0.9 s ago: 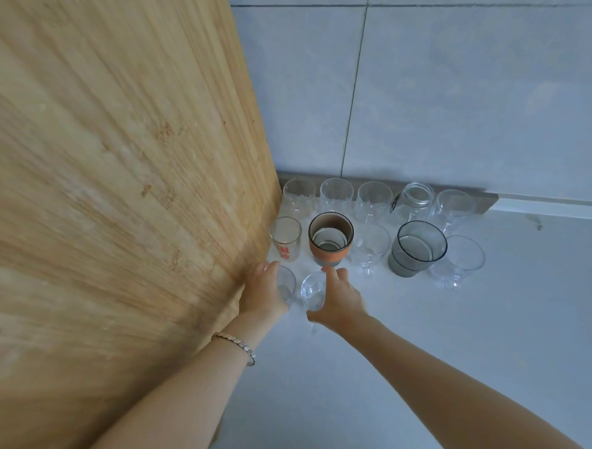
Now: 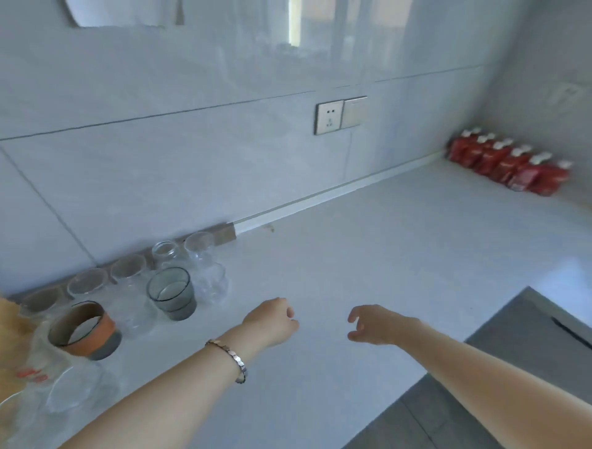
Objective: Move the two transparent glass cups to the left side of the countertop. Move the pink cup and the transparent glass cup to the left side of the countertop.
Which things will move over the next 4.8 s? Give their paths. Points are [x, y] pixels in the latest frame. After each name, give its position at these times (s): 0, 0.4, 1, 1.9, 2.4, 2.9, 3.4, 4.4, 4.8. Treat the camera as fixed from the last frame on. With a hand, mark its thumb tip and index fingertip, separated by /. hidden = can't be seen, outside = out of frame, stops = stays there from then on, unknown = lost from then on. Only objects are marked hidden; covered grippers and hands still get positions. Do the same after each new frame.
pink mug: hidden outside outside outside outside outside outside [387, 416] [219, 384]
ribbed transparent glass: hidden outside outside outside outside outside outside [454, 345] [308, 322]
left hand: [293, 319]/[292, 313] [533, 310]/[522, 306] outside outside outside outside outside [398, 418]/[348, 388] [239, 384]/[192, 379]
right hand: [348, 334]/[347, 321] outside outside outside outside outside outside [437, 371]/[401, 311] [306, 354]/[278, 307]

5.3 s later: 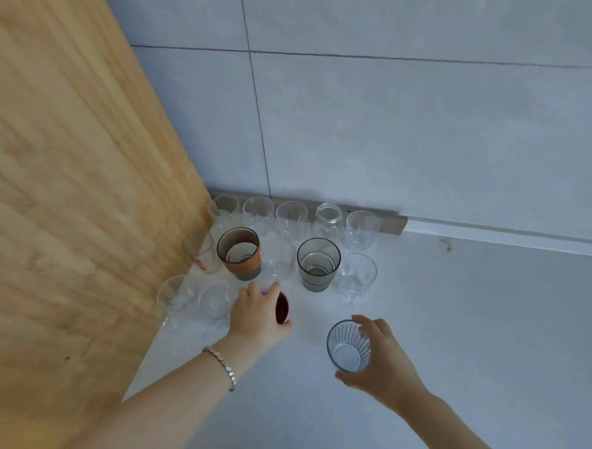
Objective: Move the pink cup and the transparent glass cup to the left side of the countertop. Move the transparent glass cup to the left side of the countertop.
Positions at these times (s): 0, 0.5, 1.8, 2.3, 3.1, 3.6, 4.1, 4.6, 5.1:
pink mug: [278, 308] [273, 304] [264, 306] stops
ribbed transparent glass: [349, 346] [312, 314] [304, 312] stops
left hand: [294, 318]/[277, 285] [288, 315]/[273, 272] [464, 409]/[454, 377] outside outside outside outside outside outside
right hand: [333, 373]/[348, 311] [291, 327]/[323, 287] outside/[514, 442] outside unknown

